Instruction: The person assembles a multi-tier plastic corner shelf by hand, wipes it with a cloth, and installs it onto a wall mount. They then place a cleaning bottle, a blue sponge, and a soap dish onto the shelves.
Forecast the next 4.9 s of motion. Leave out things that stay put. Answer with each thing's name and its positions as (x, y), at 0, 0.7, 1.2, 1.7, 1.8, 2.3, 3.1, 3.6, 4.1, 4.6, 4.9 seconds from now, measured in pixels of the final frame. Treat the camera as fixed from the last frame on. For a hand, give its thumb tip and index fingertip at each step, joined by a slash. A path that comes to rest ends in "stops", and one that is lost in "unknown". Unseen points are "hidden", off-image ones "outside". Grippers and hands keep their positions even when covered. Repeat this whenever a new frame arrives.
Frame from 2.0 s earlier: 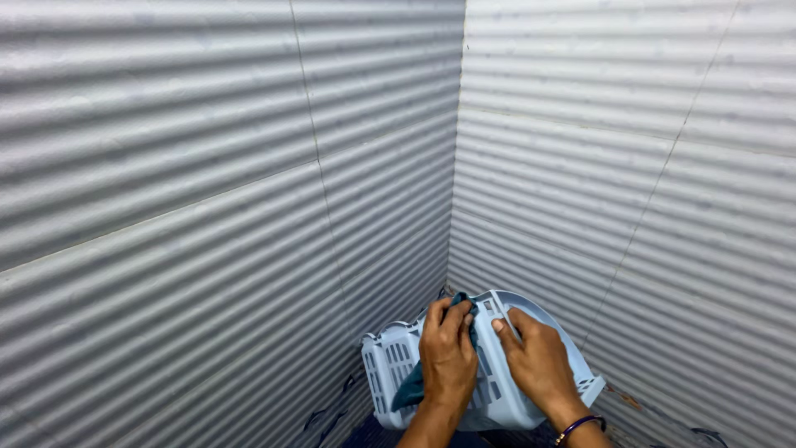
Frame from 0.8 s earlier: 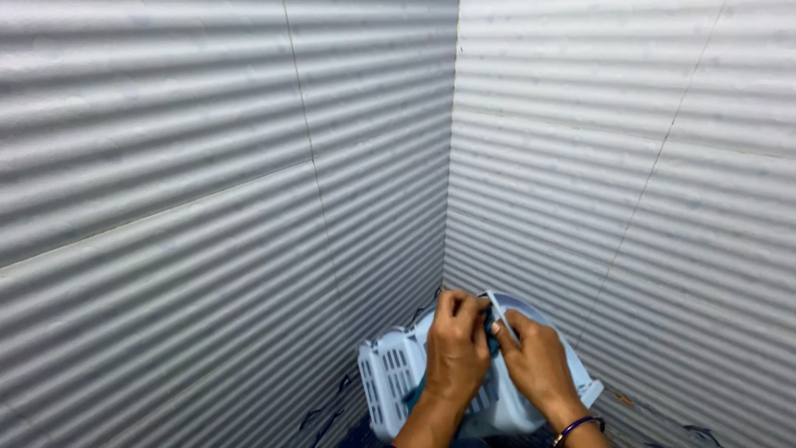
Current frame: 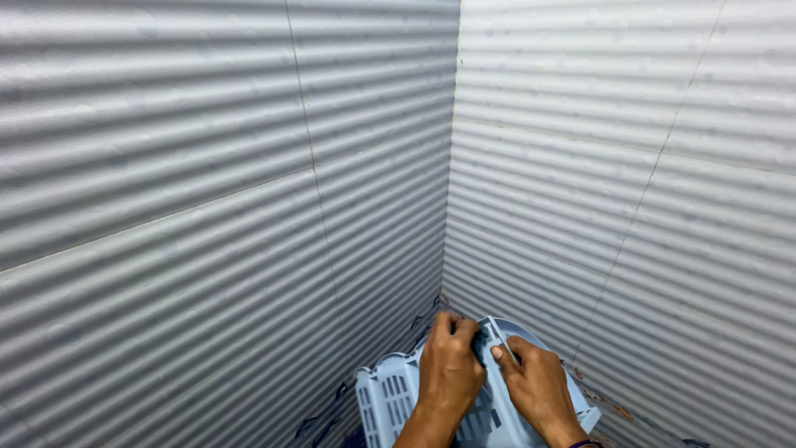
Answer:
light blue plastic corner shelf: (485, 398) (486, 388) (488, 385) (474, 397) (481, 404) (468, 420) (464, 417) (470, 419) (470, 420) (473, 423) (487, 431)
teal cloth: (479, 339) (451, 337) (441, 339) (454, 343) (405, 414) (464, 384) (466, 374) (395, 431) (473, 375) outside outside
left hand: (467, 346)/(475, 327) (440, 332)/(445, 320) (430, 335)/(432, 324) (442, 353)/(453, 330) (465, 358)/(470, 335) (453, 372)/(458, 358) (448, 383)/(460, 363) (465, 388)/(477, 371) (467, 374)/(468, 364) (428, 364)/(441, 348) (455, 376)/(462, 358)
right hand: (494, 348)/(502, 356) (506, 340)/(509, 347) (506, 339)/(509, 344) (503, 350)/(526, 310) (495, 376)/(498, 345) (495, 395)/(498, 382) (501, 383)/(503, 379) (497, 383)/(501, 377) (498, 369)/(503, 384) (501, 389)/(505, 387) (484, 390)/(498, 386)

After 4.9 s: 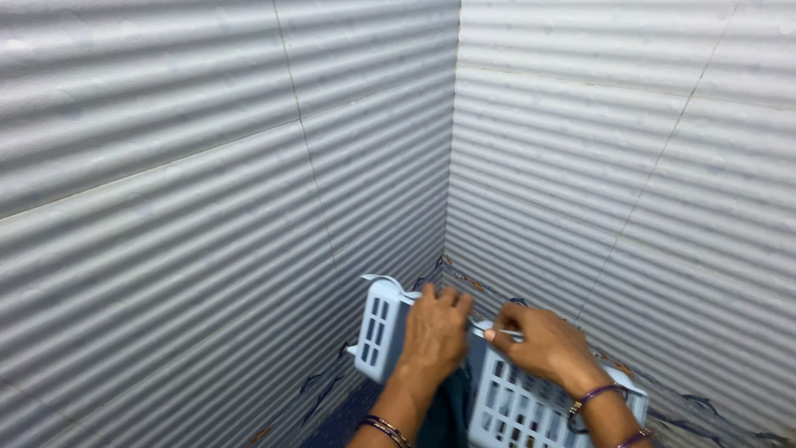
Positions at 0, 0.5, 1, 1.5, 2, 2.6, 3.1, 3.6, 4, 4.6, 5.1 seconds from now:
light blue plastic corner shelf: (491, 376) (491, 381) (490, 376) (492, 372) (484, 373) (485, 362) (489, 367) (489, 367) (486, 368) (494, 367) (413, 334)
teal cloth: (448, 404) (442, 383) (459, 385) (448, 388) (442, 381) (437, 363) (439, 372) (431, 376) (422, 370) (405, 364) (437, 385)
left hand: (457, 321)/(466, 303) (439, 297)/(439, 281) (460, 303)/(460, 289) (445, 301)/(449, 280) (433, 311)/(440, 281) (415, 275)/(424, 254) (426, 275)/(432, 259) (424, 274)/(430, 263) (419, 278)/(411, 269) (385, 282)/(402, 249) (457, 299)/(465, 285)
right hand: (488, 336)/(504, 330) (478, 339)/(489, 326) (481, 331)/(492, 319) (481, 330)/(491, 317) (469, 338)/(489, 321) (478, 326)/(483, 301) (469, 308)/(480, 308) (476, 303)/(484, 303) (474, 306)/(482, 310) (487, 310)/(491, 314) (466, 303)/(463, 282)

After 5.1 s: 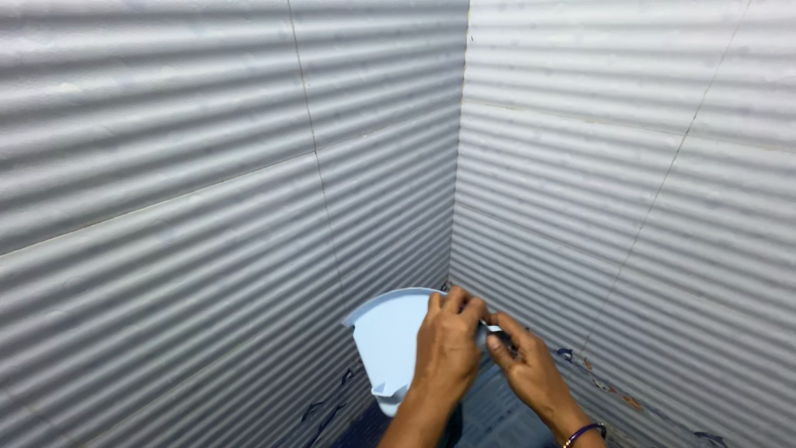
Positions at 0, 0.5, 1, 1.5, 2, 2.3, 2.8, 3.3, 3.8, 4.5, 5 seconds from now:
light blue plastic corner shelf: (429, 367) (449, 366) (485, 365) (468, 367) (475, 375) (471, 376) (475, 379) (471, 382) (472, 367) (470, 375) (472, 375)
teal cloth: (455, 421) (483, 390) (463, 372) (375, 358) (416, 329) (428, 317) (456, 375) (445, 327) (433, 337) (447, 320) (406, 371)
left hand: (475, 332)/(482, 317) (477, 320)/(475, 304) (429, 282)/(436, 292) (454, 312)/(453, 297) (410, 327)/(419, 314) (425, 322)/(431, 306) (446, 384)/(464, 375) (427, 330)/(452, 316) (438, 350)/(446, 330) (447, 329)/(454, 311) (419, 339)/(422, 318)
right hand: (484, 336)/(479, 315) (509, 328)/(504, 322) (526, 326)/(516, 328) (497, 321)/(495, 330) (511, 331)/(510, 318) (497, 334)/(494, 320) (523, 334)/(514, 320) (505, 354)/(501, 328) (502, 339)/(508, 309) (496, 349)/(500, 317) (503, 350)/(508, 321)

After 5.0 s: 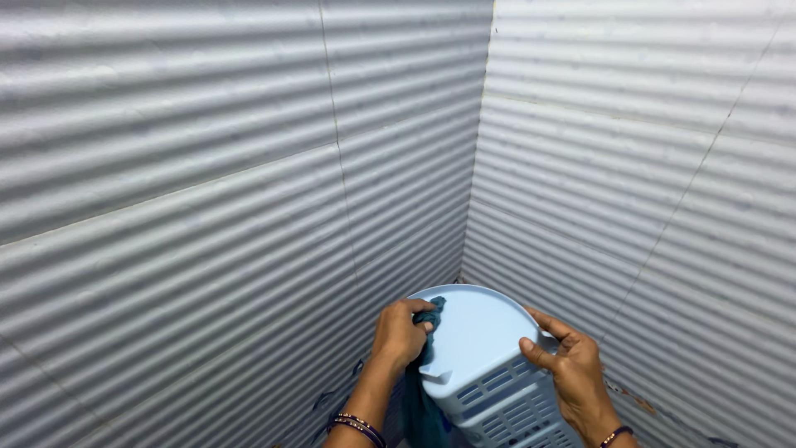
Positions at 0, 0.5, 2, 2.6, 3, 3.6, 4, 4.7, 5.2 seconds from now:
light blue plastic corner shelf: (488, 367) (483, 362) (482, 361) (478, 364) (491, 366) (494, 360) (493, 357) (492, 363) (468, 366)
teal cloth: (420, 361) (384, 364) (410, 400) (415, 366) (460, 330) (454, 356) (435, 320) (439, 361) (400, 365)
left hand: (435, 329)/(438, 308) (461, 323)/(483, 306) (421, 376)/(433, 362) (507, 321)/(508, 320) (439, 354)/(460, 324) (431, 361)/(452, 328) (451, 336)/(426, 312) (447, 293)/(439, 280) (453, 319)/(449, 306)
right hand: (521, 343)/(526, 315) (523, 339)/(525, 311) (509, 342)/(520, 311) (511, 317)/(506, 316) (530, 328)/(522, 327) (545, 319)/(533, 321) (542, 315)/(535, 316) (531, 322)/(522, 321) (512, 331)/(497, 326)

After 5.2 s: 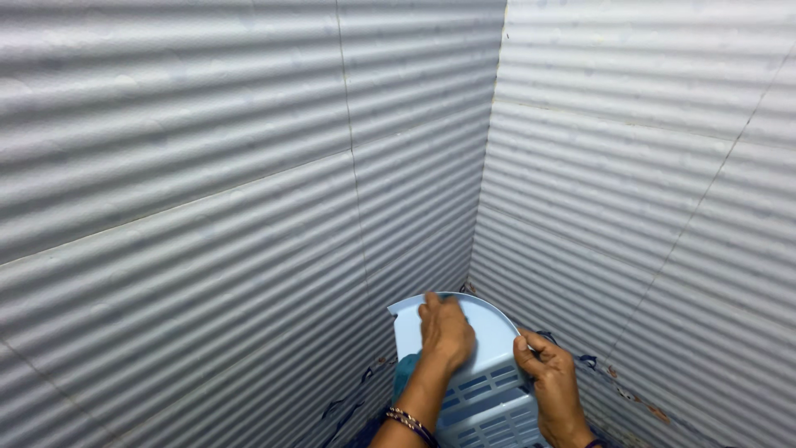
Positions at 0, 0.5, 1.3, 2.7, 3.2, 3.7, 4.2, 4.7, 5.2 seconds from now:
light blue plastic corner shelf: (475, 373) (489, 374) (503, 373) (508, 404) (500, 402) (503, 394) (498, 390) (504, 394) (509, 391)
teal cloth: (407, 373) (430, 370) (422, 332) (457, 346) (469, 336) (487, 354) (507, 373) (507, 350) (496, 359)
left hand: (459, 326)/(455, 314) (490, 373)/(521, 353) (418, 327)/(420, 312) (456, 349)/(463, 337) (462, 352)/(467, 329) (478, 347)/(476, 337) (479, 337)/(453, 312) (488, 330)/(497, 319) (504, 365)/(488, 319)
right hand: (519, 338)/(504, 333) (543, 335)/(528, 340) (585, 318)/(565, 329) (528, 334)/(511, 362) (526, 338)/(528, 378) (524, 341)/(518, 377) (545, 336)/(529, 351) (539, 336)/(525, 361) (533, 342)/(519, 361)

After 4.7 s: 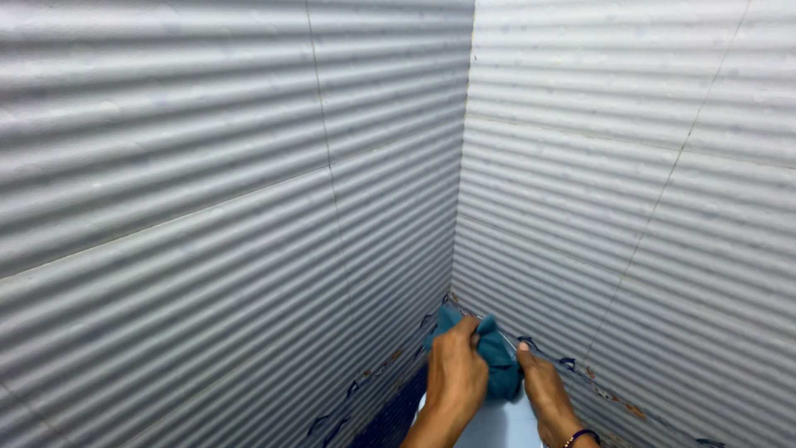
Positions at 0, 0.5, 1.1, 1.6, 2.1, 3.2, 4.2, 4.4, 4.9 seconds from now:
light blue plastic corner shelf: (491, 404) (495, 400) (504, 405) (485, 400) (471, 388) (495, 382) (487, 351) (471, 352) (469, 355)
teal cloth: (490, 358) (481, 369) (481, 358) (480, 358) (476, 358) (417, 389) (372, 349) (383, 328) (382, 337)
left hand: (471, 340)/(480, 328) (489, 374)/(472, 329) (491, 374)/(482, 335) (514, 396)/(504, 361) (510, 391)/(500, 364) (431, 414)/(429, 388) (380, 365)/(372, 338) (395, 322)/(393, 332) (390, 326)/(388, 352)
right hand: (522, 344)/(511, 369) (517, 350)/(505, 370) (523, 349)/(510, 368) (522, 342)/(506, 362) (514, 335)/(501, 360) (481, 438)/(459, 414) (539, 385)/(545, 371) (524, 381)/(528, 361) (526, 399)/(531, 366)

